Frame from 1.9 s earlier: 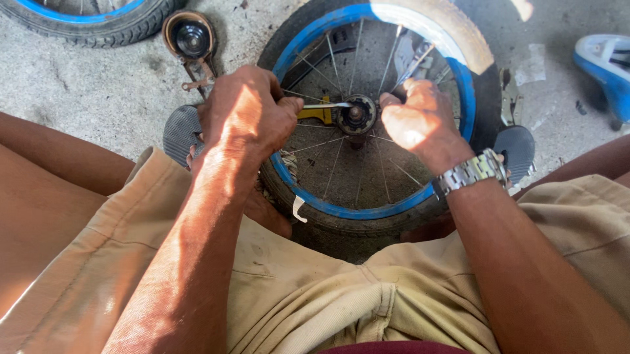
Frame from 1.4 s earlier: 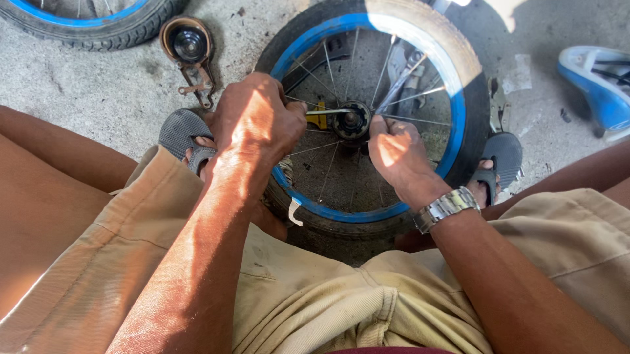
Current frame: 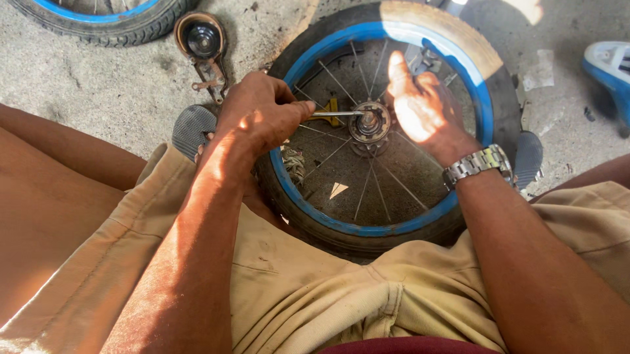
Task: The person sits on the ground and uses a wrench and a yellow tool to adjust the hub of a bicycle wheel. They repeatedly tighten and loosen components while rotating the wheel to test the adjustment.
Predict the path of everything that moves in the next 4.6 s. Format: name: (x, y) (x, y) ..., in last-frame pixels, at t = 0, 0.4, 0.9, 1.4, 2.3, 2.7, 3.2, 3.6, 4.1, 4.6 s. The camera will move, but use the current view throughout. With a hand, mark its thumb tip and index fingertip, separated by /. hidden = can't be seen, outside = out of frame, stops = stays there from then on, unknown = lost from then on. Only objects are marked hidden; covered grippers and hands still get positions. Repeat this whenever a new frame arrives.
bicycle wheel with blue rim and sprocket: (374, 126) (367, 126) (373, 126) (362, 122) (361, 120) (362, 121) (371, 108) (368, 115) stops
screwdriver with black and yellow handle: (311, 114) (294, 99) (304, 119) (298, 115) (300, 112) (300, 112) (309, 103) (305, 93) (313, 108) (311, 106)
left hand: (312, 107)/(296, 108) (292, 91)/(272, 101) (305, 115)/(286, 127) (297, 109)/(279, 115) (299, 107)/(281, 111) (300, 107)/(281, 111) (306, 96)/(287, 101) (300, 89)/(284, 96) (311, 105)/(293, 108) (310, 100)/(297, 107)
right hand: (396, 57)/(393, 105) (391, 54)/(398, 98) (409, 31)/(383, 72) (400, 100)/(404, 152) (395, 122)/(378, 152) (401, 119)/(390, 142) (404, 80)/(396, 100) (407, 94)/(396, 114) (402, 95)/(399, 122) (398, 96)/(394, 123)

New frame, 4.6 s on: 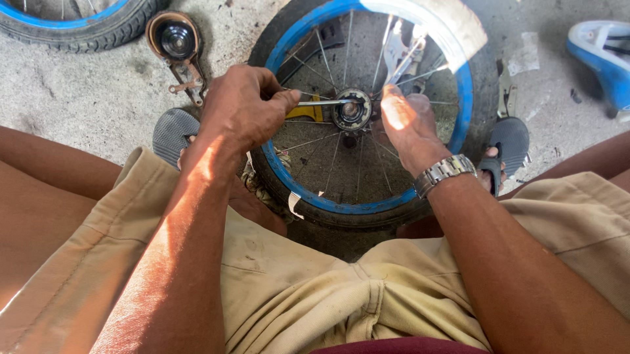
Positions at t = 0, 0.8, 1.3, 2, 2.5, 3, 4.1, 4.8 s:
screwdriver with black and yellow handle: (298, 104) (290, 108) (275, 53) (286, 109) (301, 121) (303, 126) (303, 118) (295, 96)
left hand: (297, 98)/(285, 106) (285, 93)/(280, 109) (271, 46)/(258, 62) (281, 110)/(266, 109) (300, 125)/(281, 127) (300, 129)/(287, 136) (302, 123)/(292, 124) (290, 96)/(277, 99)

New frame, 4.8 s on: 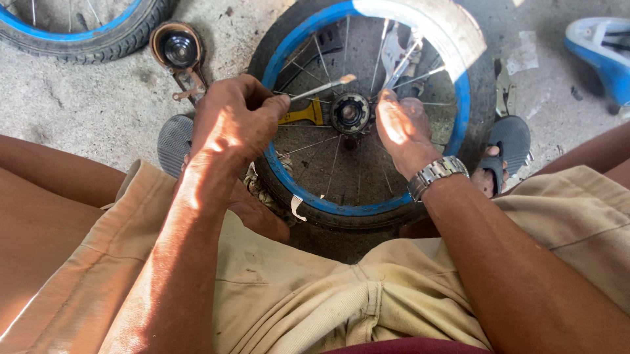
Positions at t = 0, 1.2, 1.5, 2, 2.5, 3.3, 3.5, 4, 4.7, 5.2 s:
bicycle wheel with blue rim and sprocket: (355, 112) (357, 109) (359, 112) (352, 114) (357, 113) (354, 109) (355, 112) (372, 111) stops
screwdriver with black and yellow handle: (290, 99) (298, 98) (298, 100) (282, 99) (266, 98) (228, 112) (231, 120) (223, 126) (225, 122) (219, 125)
dirty patterned rag: (264, 179) (264, 179) (264, 179) (264, 179) (264, 179) (264, 179) (264, 179) (264, 179) (264, 179) (242, 167)
left hand: (285, 99)/(273, 102) (297, 101)/(288, 86) (304, 101)/(293, 91) (237, 56)/(242, 79) (262, 97)/(279, 102) (236, 130)/(220, 125) (243, 138)/(225, 134) (257, 172)/(254, 174) (243, 147)/(233, 148) (208, 117)/(201, 119)
right hand: (388, 92)/(388, 118) (381, 91)/(384, 113) (388, 94)/(380, 122) (383, 93)/(384, 120) (390, 99)/(380, 125) (386, 100)/(388, 118) (389, 100)/(391, 113) (407, 90)/(402, 113) (406, 91)/(397, 104) (412, 90)/(401, 104)

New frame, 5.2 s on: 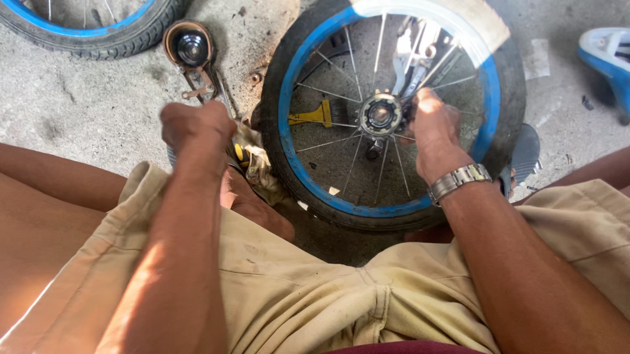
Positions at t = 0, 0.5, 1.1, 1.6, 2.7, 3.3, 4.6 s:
bicycle wheel with blue rim and sprocket: (385, 112) (380, 121) (380, 119) (376, 116) (405, 121) (419, 117) (424, 67)
dirty patterned rag: (256, 162) (299, 96) (256, 107) (211, 115) (221, 115) stops
yellow paintbrush: (315, 116) (315, 116) (315, 116) (315, 116) (315, 116) (315, 116) (335, 36)
left hand: (219, 114)/(212, 115) (275, 31)/(290, 32) (171, 85)/(165, 89) (226, 106)/(223, 106) (276, 133)/(266, 128) (281, 134)/(268, 122) (332, 24)/(328, 24)
right hand: (423, 94)/(411, 108) (392, 96)/(419, 116) (429, 90)/(410, 126) (406, 100)/(384, 125) (420, 102)/(418, 119) (433, 94)/(442, 103) (445, 46)/(435, 56)

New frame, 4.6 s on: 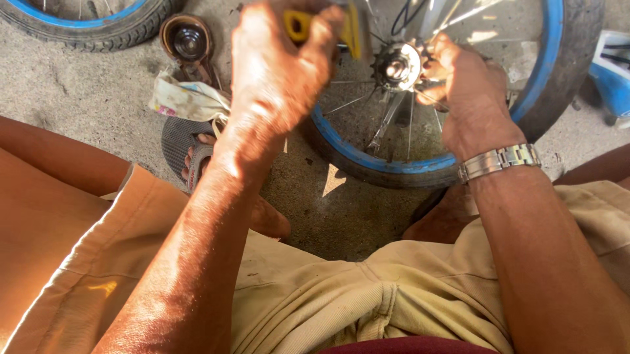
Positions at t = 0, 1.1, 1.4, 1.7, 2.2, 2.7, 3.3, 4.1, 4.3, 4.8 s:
yellow paintbrush: (330, 27) (357, 93) (362, 73) (365, 55) (342, 61) (362, 49) (362, 52) (345, 53) (379, 39) (405, 52)
left hand: (326, 13)/(322, 14) (345, 88)/(352, 88) (358, 72)/(369, 59) (360, 61)/(345, 58) (344, 60)/(352, 65) (368, 58)/(376, 34) (359, 57)/(367, 47) (347, 58)/(341, 55) (385, 43)/(373, 29) (405, 61)/(397, 39)
right hand: (440, 39)/(430, 50) (435, 53)/(429, 70) (444, 54)/(430, 63) (451, 47)/(437, 57) (459, 43)/(437, 55) (459, 43)/(436, 54) (465, 39)/(441, 53) (473, 39)/(438, 56) (474, 35)/(442, 56) (492, 36)/(446, 52)

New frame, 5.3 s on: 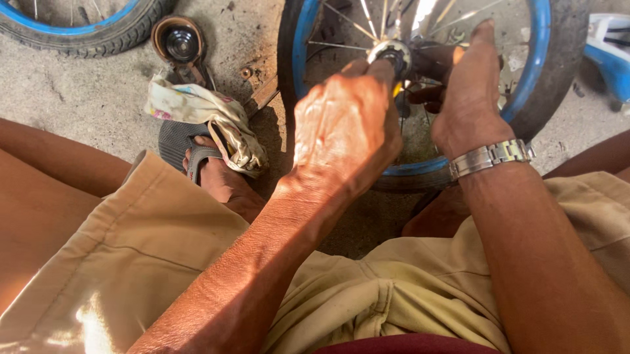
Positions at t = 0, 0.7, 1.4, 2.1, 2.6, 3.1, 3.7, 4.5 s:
bicycle wheel with blue rim and sprocket: (408, 57) (410, 59) (410, 60) (408, 63) (436, 54) (433, 55) (420, 47) (415, 54)
dirty patterned rag: (211, 112) (211, 112) (211, 112) (211, 112) (211, 112) (211, 112) (184, 114) (174, 111)
yellow paintbrush: (397, 88) (376, 88) (345, 75) (301, 45) (304, 120) (304, 135) stops
left hand: (384, 100)/(380, 86) (354, 90)/(362, 75) (342, 88)/(351, 90) (281, 8)/(265, 36) (295, 93)/(301, 116) (284, 134)/(281, 140) (247, 125)/(226, 127) (218, 123)/(206, 127)
right hand: (492, 28)/(437, 53) (492, 26)/(442, 41) (492, 30)/(432, 49) (439, 37)/(428, 50) (445, 36)/(458, 40) (438, 56)/(445, 55) (419, 47)/(430, 33) (414, 53)/(421, 56)

